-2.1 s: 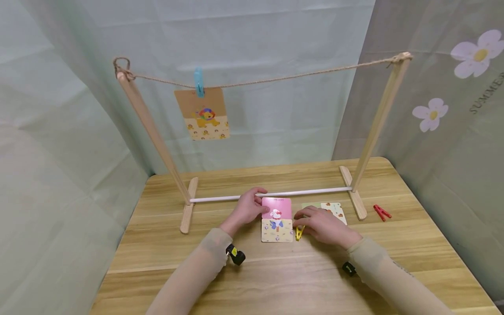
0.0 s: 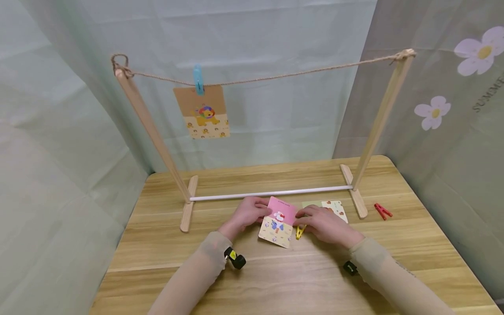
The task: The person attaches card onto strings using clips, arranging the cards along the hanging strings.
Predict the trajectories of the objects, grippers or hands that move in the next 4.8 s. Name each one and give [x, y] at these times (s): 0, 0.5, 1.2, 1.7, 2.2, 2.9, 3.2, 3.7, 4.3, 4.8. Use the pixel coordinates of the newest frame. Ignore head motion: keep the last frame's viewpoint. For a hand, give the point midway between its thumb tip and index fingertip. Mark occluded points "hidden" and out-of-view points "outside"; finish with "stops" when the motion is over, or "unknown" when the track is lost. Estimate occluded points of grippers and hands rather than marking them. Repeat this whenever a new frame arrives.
pink and cream cartoon card: [278, 222] [273, 217] [264, 212] stops
left hand: [263, 209] [256, 207] [244, 206] stops

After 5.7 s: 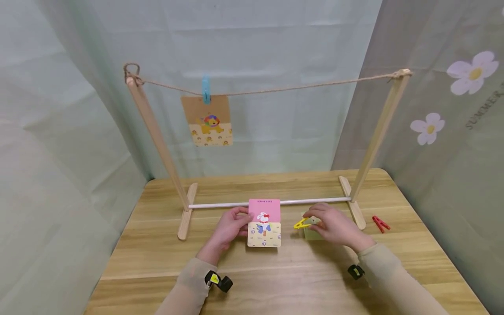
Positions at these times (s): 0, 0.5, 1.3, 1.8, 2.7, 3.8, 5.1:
pink and cream cartoon card: [265, 222] [266, 219] [270, 200] [272, 191] [274, 173] [273, 151] [275, 134]
yellow clothespin: [302, 224] [305, 216] [311, 193] [313, 184] [311, 158] [314, 130] [312, 109]
left hand: [244, 215] [245, 212] [249, 195] [250, 185] [251, 167] [249, 145] [251, 128]
right hand: [298, 224] [303, 214] [310, 191] [312, 181] [311, 155] [315, 124] [313, 104]

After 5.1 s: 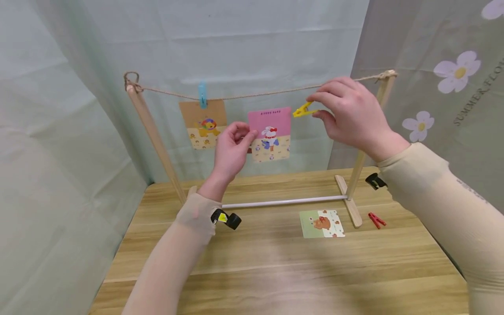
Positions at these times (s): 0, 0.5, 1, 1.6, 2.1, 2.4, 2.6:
pink and cream cartoon card: [270, 135] [271, 131] [271, 128] [272, 126] [272, 123] stops
yellow clothespin: [303, 110] [298, 102] [297, 100] [293, 93] [288, 89] [284, 88] [283, 87]
left hand: [246, 130] [248, 125] [247, 122] [248, 120] stops
right hand: [304, 105] [300, 94] [299, 90] [295, 84] [289, 79] [284, 77] [284, 75]

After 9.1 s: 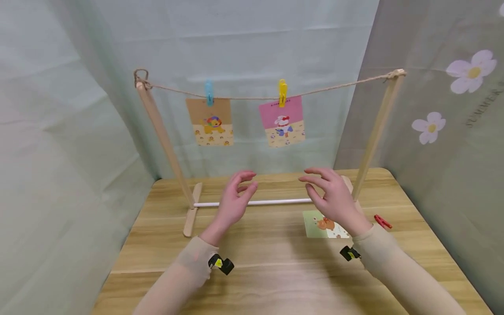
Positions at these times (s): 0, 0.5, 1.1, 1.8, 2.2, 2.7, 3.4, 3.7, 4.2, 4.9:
left hand: [248, 179] [256, 192] [270, 203] [286, 207] [293, 207] [300, 207] [308, 214] [310, 217] [315, 221] [313, 226]
right hand: [295, 183] [307, 198] [325, 209] [344, 217] [353, 220] [358, 221] [369, 222] [373, 222] stops

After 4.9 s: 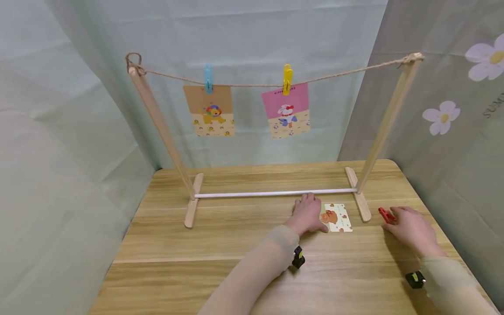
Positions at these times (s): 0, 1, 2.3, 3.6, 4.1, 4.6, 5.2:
green and white bear card: [329, 218] [330, 216] [330, 218] [325, 217] [326, 210] [331, 208] [331, 206]
red clothespin: [387, 215] [387, 215] [387, 215] [386, 216] [387, 216] [390, 213] [398, 207]
left hand: [316, 220] [317, 220] [316, 217] [309, 210] [309, 207] stops
right hand: [381, 219] [381, 221] [381, 222] [383, 221] [385, 220] [387, 217] [396, 213]

